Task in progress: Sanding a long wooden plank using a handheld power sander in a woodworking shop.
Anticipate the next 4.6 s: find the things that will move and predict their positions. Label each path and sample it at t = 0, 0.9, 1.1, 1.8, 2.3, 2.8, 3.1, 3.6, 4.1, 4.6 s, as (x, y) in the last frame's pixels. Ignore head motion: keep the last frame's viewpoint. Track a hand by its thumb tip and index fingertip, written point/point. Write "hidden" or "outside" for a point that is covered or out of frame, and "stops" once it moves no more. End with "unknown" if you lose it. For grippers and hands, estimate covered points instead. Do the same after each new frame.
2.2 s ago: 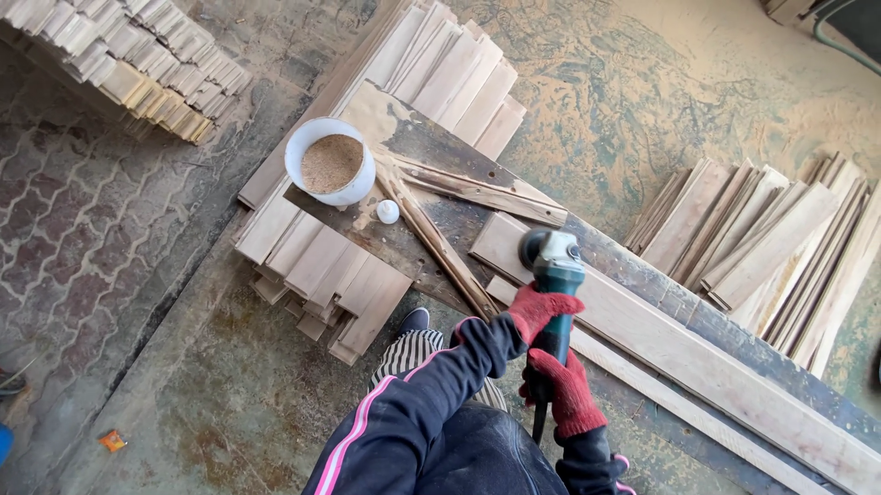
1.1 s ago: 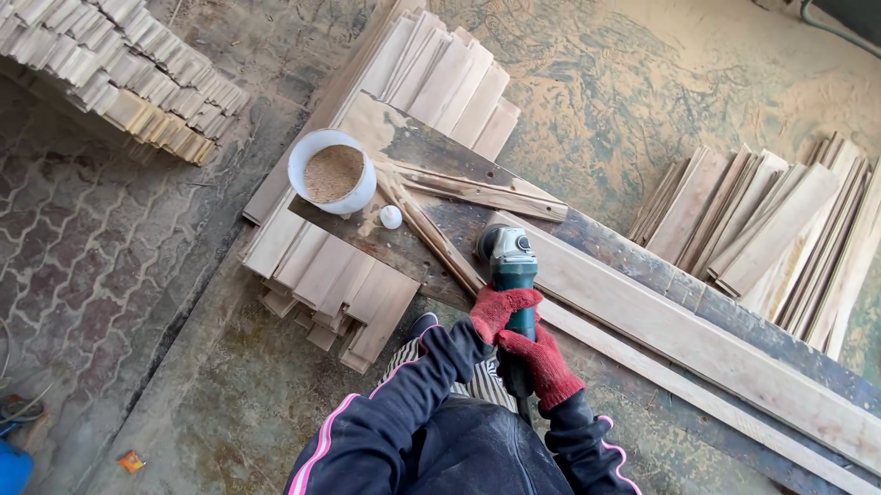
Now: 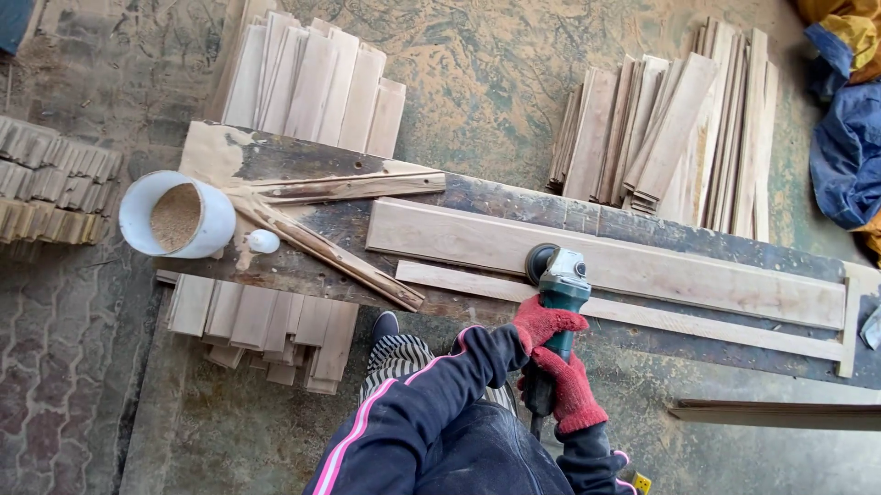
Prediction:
teal handheld power sander: (559, 309) (423, 286) (452, 291) (530, 307) (433, 286) (432, 288) (475, 282) (529, 312) (440, 297) (534, 320)
left hand: (579, 324)/(569, 311) (441, 291)/(439, 281) (473, 303)/(469, 292) (550, 320)/(539, 306) (455, 290)/(450, 282) (456, 282)/(451, 276) (494, 291)/(488, 279) (548, 323)/(541, 311) (460, 298)/(453, 290) (555, 335)/(544, 320)
right hand: (541, 354)/(536, 351) (426, 334)/(431, 324) (448, 344)/(453, 341) (518, 355)/(515, 353) (435, 337)/(441, 332) (423, 345)/(441, 336) (472, 332)/(475, 329) (515, 352)/(512, 353) (425, 349)/(444, 340) (521, 363)/(517, 364)

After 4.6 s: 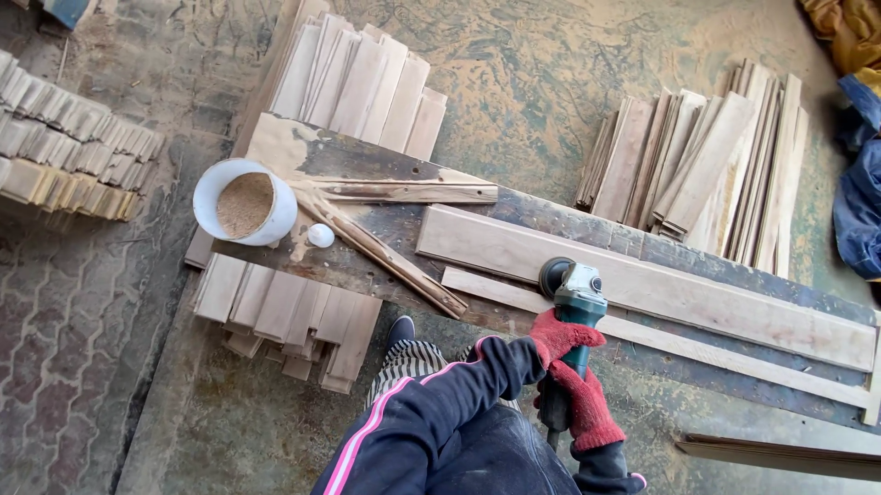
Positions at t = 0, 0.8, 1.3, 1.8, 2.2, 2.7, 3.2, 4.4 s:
teal handheld power sander: (573, 323) (480, 270) (656, 308) (660, 299) (589, 272) (566, 259) (655, 310) (589, 284)
left hand: (595, 339)/(581, 324) (498, 267)/(489, 264) (675, 320)/(658, 308) (686, 311)/(671, 300) (607, 281)/(598, 275) (582, 267)/(564, 258) (679, 324)/(660, 313) (606, 292)/(588, 281)
right hand: (557, 365)/(552, 367) (478, 320)/(485, 315) (644, 356)/(645, 358) (647, 346)/(637, 344) (588, 323)/(581, 320) (572, 309)/(573, 309) (643, 349)/(629, 347) (593, 328)/(591, 330)

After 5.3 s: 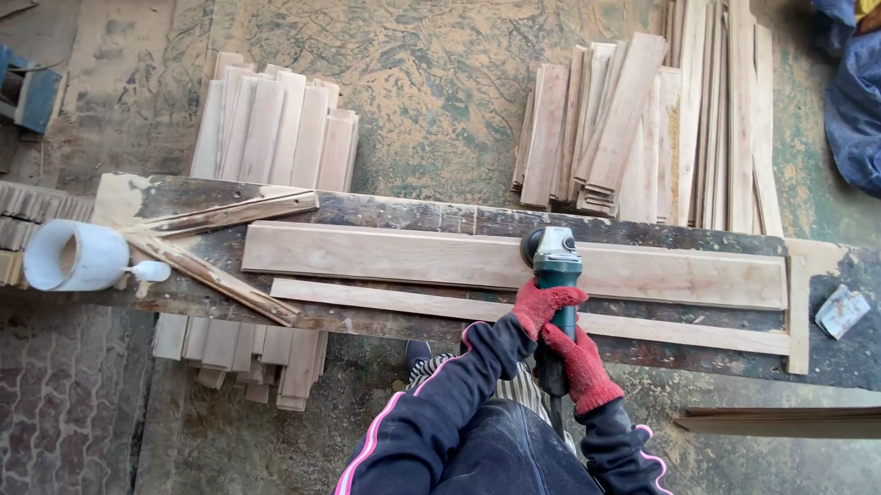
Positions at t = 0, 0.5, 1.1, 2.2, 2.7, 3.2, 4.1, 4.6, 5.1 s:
teal handheld power sander: (556, 289) (445, 278) (557, 284) (435, 279) (577, 302) (500, 297) (466, 292) (548, 294) (464, 290)
left hand: (580, 296)/(564, 287) (474, 274)/(460, 271) (580, 292)/(568, 283) (461, 280)/(452, 275) (596, 314)/(578, 298) (529, 308)/(516, 297) (491, 293)/(477, 288) (573, 298)/(557, 287) (490, 287)/(474, 284)
right hand: (536, 328)/(547, 335) (441, 318)/(458, 317) (552, 326)/(548, 331) (424, 322)/(440, 323) (555, 339)/(560, 348) (488, 346)/(504, 346) (461, 339)/(477, 335) (526, 337)/(537, 343) (461, 339)/(475, 333)

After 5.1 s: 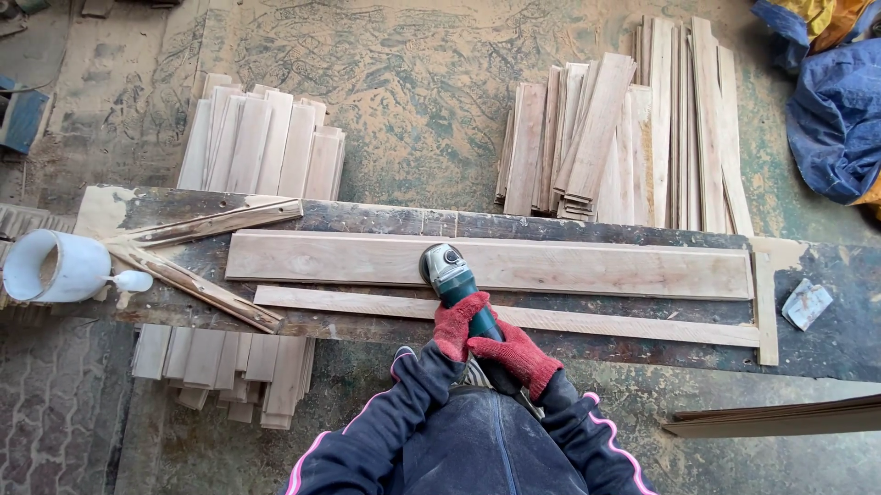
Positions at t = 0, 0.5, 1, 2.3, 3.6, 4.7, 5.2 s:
teal handheld power sander: (464, 298) (588, 299) (540, 294) (524, 294) (486, 308) (381, 287) (526, 302)
left hand: (488, 295)/(472, 295) (614, 307)/(597, 296) (560, 301)/(549, 293) (552, 305)/(540, 293) (500, 318)/(498, 309) (409, 279)/(401, 279) (543, 312)/(538, 303)
right hand: (462, 344)/(475, 339) (584, 337)/(576, 343) (540, 331)/(534, 339) (504, 327)/(511, 338) (484, 348)/(483, 357) (365, 328)/(389, 328) (515, 335)/(509, 343)

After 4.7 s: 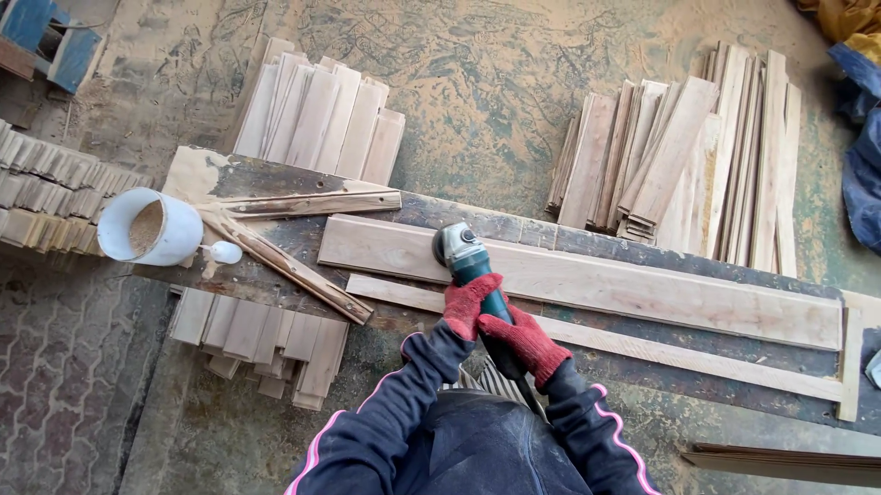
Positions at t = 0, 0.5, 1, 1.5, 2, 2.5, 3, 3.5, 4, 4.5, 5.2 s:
teal handheld power sander: (476, 282) (633, 323) (529, 292) (465, 285) (591, 324) (491, 296) (503, 282) (713, 318) (664, 299) (709, 319) (642, 311)
left hand: (503, 278)/(486, 275) (659, 338)/(639, 325) (548, 294)/(535, 285) (490, 281)/(474, 279) (605, 330)/(589, 314) (518, 304)/(504, 297) (524, 284)/(507, 281) (721, 329)/(695, 314) (681, 308)/(659, 299) (720, 324)/(695, 309) (662, 318)/(639, 308)
right hand: (469, 325)/(484, 327) (621, 356)/(604, 361) (504, 329)/(515, 340) (462, 327)/(477, 331) (569, 358)/(573, 369) (479, 342)/(490, 346) (496, 321)/(507, 327) (707, 341)/(702, 357) (667, 332)/(662, 341) (711, 352)/(706, 362) (658, 352)/(654, 352)

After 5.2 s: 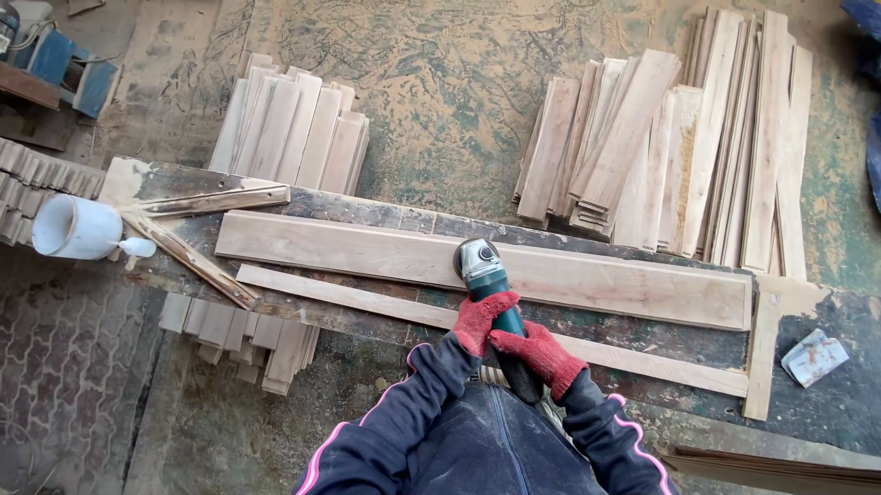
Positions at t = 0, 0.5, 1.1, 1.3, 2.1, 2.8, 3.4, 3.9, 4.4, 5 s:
teal handheld power sander: (493, 297) (536, 305) (388, 283) (405, 282) (476, 286) (391, 269) (564, 302) (539, 294) (384, 285) (465, 297)
left hand: (520, 303)/(509, 294) (553, 314)/(549, 303) (412, 280)/(409, 279) (430, 281)/(424, 277) (498, 285)/(492, 277) (416, 263)/(410, 265) (582, 312)/(578, 299) (556, 301)/(550, 290) (412, 290)/(410, 282) (489, 308)/(484, 294)
right hand: (486, 338)/(499, 339) (533, 344)/(530, 350) (362, 320)/(383, 323) (382, 318)/(402, 323) (455, 323)/(470, 331) (362, 305)/(388, 309) (562, 339)/(556, 347) (539, 327)/(536, 340) (354, 320)/(374, 326) (426, 327)/(438, 334)

